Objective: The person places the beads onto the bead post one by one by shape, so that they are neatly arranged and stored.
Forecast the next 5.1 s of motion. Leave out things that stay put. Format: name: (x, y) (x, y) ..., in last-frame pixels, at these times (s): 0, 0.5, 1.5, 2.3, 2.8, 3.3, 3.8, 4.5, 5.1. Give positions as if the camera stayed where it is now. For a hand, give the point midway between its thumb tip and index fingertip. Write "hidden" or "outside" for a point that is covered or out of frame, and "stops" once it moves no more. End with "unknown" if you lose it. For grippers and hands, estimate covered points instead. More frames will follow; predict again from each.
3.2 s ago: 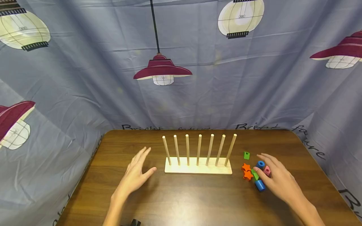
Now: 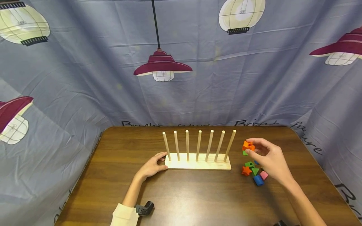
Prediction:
orange star bead: (248, 146) (210, 131) (165, 129) (164, 131) (166, 142) (169, 156) stops
right hand: (249, 147) (211, 132) (167, 130) (166, 132) (168, 142) (172, 156) (174, 159) (218, 163) (254, 170)

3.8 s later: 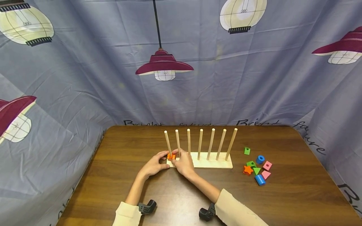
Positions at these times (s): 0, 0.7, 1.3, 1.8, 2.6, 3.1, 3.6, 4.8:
orange star bead: (248, 170) (248, 170) (248, 170) (247, 168) (242, 169) (240, 161) (220, 141) (166, 130)
right hand: (175, 158) (219, 162) (256, 170) (249, 169) (244, 169) (241, 163) (221, 143) (167, 131)

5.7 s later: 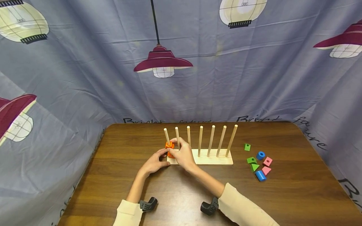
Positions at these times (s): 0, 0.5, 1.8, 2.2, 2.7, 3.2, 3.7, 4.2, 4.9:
blue cylinder bead: (260, 176) (260, 176) (261, 175) (258, 175) (259, 175) (242, 156) (198, 133) (177, 124) (176, 128)
right hand: (172, 146) (177, 153) (266, 174) (263, 177) (262, 175) (244, 156) (200, 135) (179, 125) (178, 129)

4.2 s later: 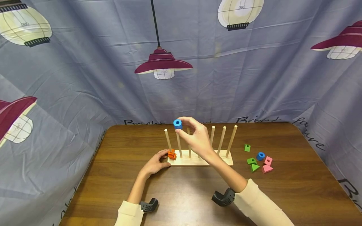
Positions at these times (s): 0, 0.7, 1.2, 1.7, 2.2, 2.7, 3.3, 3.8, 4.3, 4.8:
blue cylinder bead: (178, 124) (176, 129) (178, 139) (180, 153) stops
blue cylinder bead: (261, 156) (261, 156) (261, 156) (261, 156) (261, 156) (261, 156) (261, 155) (261, 156) (261, 146) (230, 136)
right hand: (180, 126) (178, 130) (180, 141) (183, 154) (184, 155) (206, 157) (262, 151) (265, 156) (264, 146) (233, 137)

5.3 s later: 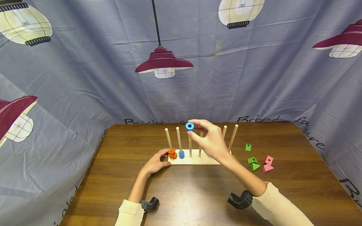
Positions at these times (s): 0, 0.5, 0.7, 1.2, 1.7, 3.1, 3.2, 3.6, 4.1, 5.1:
blue cylinder bead: (190, 127) (177, 125) (178, 125) (177, 126) (178, 128) (181, 151) stops
right hand: (192, 128) (180, 126) (179, 126) (179, 128) (180, 130) (184, 152) (185, 152) (197, 155) (237, 155) (261, 166)

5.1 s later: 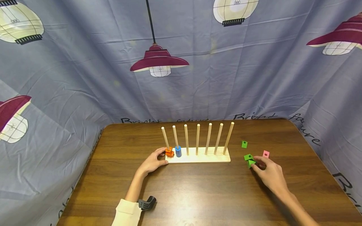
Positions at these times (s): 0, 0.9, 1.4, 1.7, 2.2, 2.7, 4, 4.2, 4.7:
green triangle bead: (251, 163) (251, 165) (251, 165) (245, 154) (221, 143) (198, 126) (186, 127) (186, 129) (187, 139)
right hand: (257, 163) (253, 167) (250, 165) (245, 154) (223, 143) (198, 126) (187, 127) (188, 127) (189, 138)

